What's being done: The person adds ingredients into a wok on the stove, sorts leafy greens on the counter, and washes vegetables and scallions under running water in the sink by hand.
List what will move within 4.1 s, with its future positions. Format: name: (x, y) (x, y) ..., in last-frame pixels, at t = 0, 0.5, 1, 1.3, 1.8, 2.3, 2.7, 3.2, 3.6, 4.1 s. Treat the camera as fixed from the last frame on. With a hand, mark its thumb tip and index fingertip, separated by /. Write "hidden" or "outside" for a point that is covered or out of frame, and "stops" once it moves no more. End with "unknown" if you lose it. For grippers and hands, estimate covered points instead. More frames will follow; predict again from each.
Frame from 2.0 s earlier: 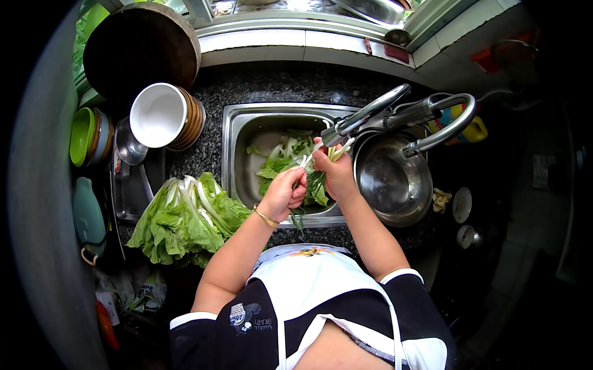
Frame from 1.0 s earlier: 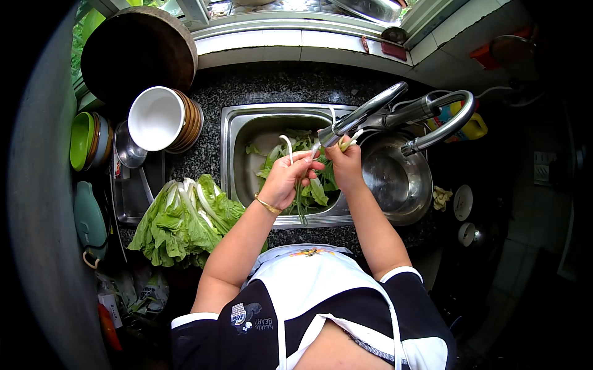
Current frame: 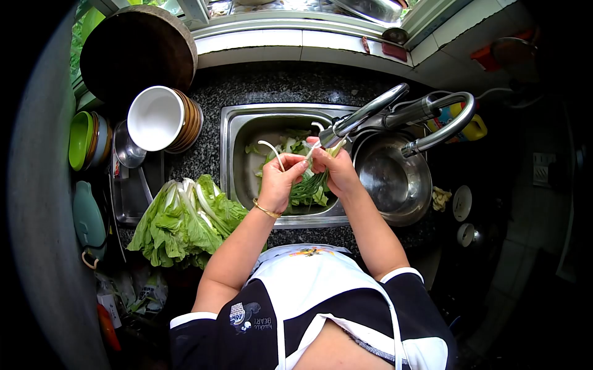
left hand: (305, 162)/(304, 160) (298, 150)/(298, 151) (284, 138)/(283, 139) (301, 156)/(301, 151) (312, 162)/(309, 160) (309, 151)/(310, 152) (307, 149)/(308, 153) (293, 141)/(306, 131) (303, 150)/(306, 136) (280, 146)/(281, 130)
right hand: (314, 151)/(310, 141) (312, 153)/(308, 152) (324, 142)/(320, 138) (326, 135)/(325, 128) (319, 147)/(315, 149) (311, 158)/(309, 149) (319, 159)/(316, 147) (324, 152)/(325, 146) (307, 158)/(305, 159) (320, 146)/(318, 149)

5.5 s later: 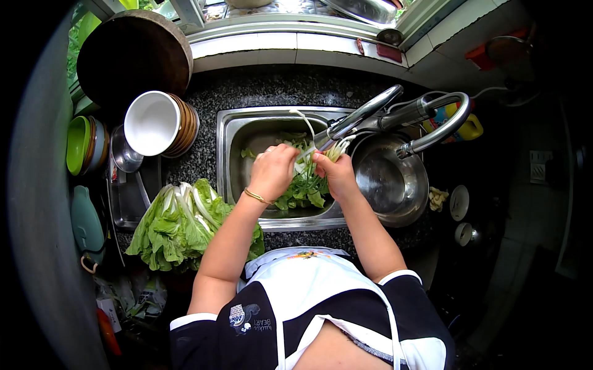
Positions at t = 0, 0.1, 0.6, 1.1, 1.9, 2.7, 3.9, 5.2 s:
bunch of scallions: (326, 159) (325, 159) (324, 161) (320, 165) (318, 162) (308, 165) (305, 158) (394, 177)
left hand: (290, 158)/(295, 147) (308, 159)/(307, 149) (307, 163)/(310, 150) (309, 162)/(313, 154) (306, 136)/(301, 146) (313, 154)/(320, 150) (254, 162)/(262, 148) (321, 146)/(327, 130)
right hand: (315, 154)/(315, 155) (315, 154)/(313, 154) (315, 155)/(310, 157) (305, 168)/(302, 168) (306, 157)/(303, 163) (297, 160)/(293, 151) (351, 123)/(342, 128) (381, 171)/(387, 175)

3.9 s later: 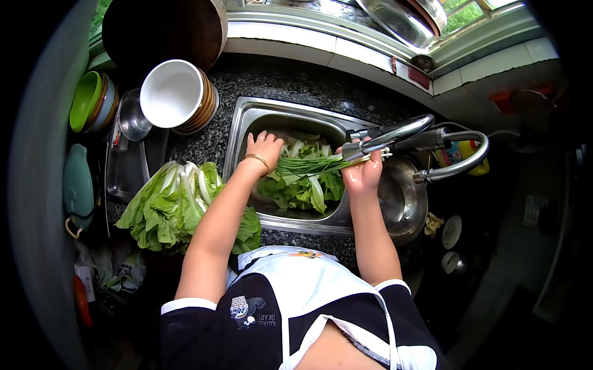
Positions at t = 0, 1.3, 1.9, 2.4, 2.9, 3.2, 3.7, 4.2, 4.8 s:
bunch of scallions: (324, 164) (401, 198) (426, 182) (432, 175) (436, 173) (438, 180) (412, 204) (409, 206) (407, 201)
slim chrome gooseneck faucet: (398, 132) (402, 129) (392, 110) stops
thick steel gooseneck faucet: (480, 150) (480, 150) (480, 150) (480, 150) (480, 150) (480, 150) (480, 166) (486, 168) (486, 168)
left hand: (268, 156)/(278, 143) (351, 157)/(360, 143) (407, 201)/(421, 193) (375, 174)/(367, 170) (366, 152)/(360, 164) (397, 159)/(392, 163) (429, 216)/(442, 190) (420, 192)/(415, 194) (389, 203)/(391, 194)
right hand: (376, 139)/(367, 142) (390, 190)/(395, 195) (440, 164)/(438, 162) (439, 157)/(437, 158) (442, 154)/(441, 154) (441, 162)/(441, 163) (398, 202)/(404, 188) (382, 202)/(383, 192) (425, 193)/(413, 184)

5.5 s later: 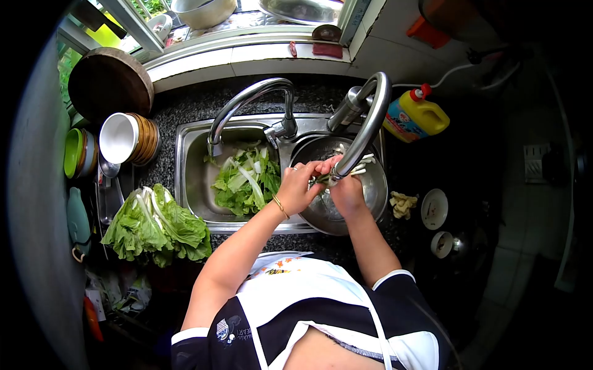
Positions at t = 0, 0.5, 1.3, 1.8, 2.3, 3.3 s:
left hand: (322, 189)/(323, 166) (317, 188)/(315, 176) (321, 180)/(323, 175) (319, 166)/(331, 174) (326, 159)/(322, 162) (334, 195)/(326, 186)
right hand: (337, 164)/(332, 164) (333, 160)/(328, 166) (327, 193)/(337, 197) (347, 176)/(345, 183) (326, 176)/(328, 173) (309, 196)/(305, 190)

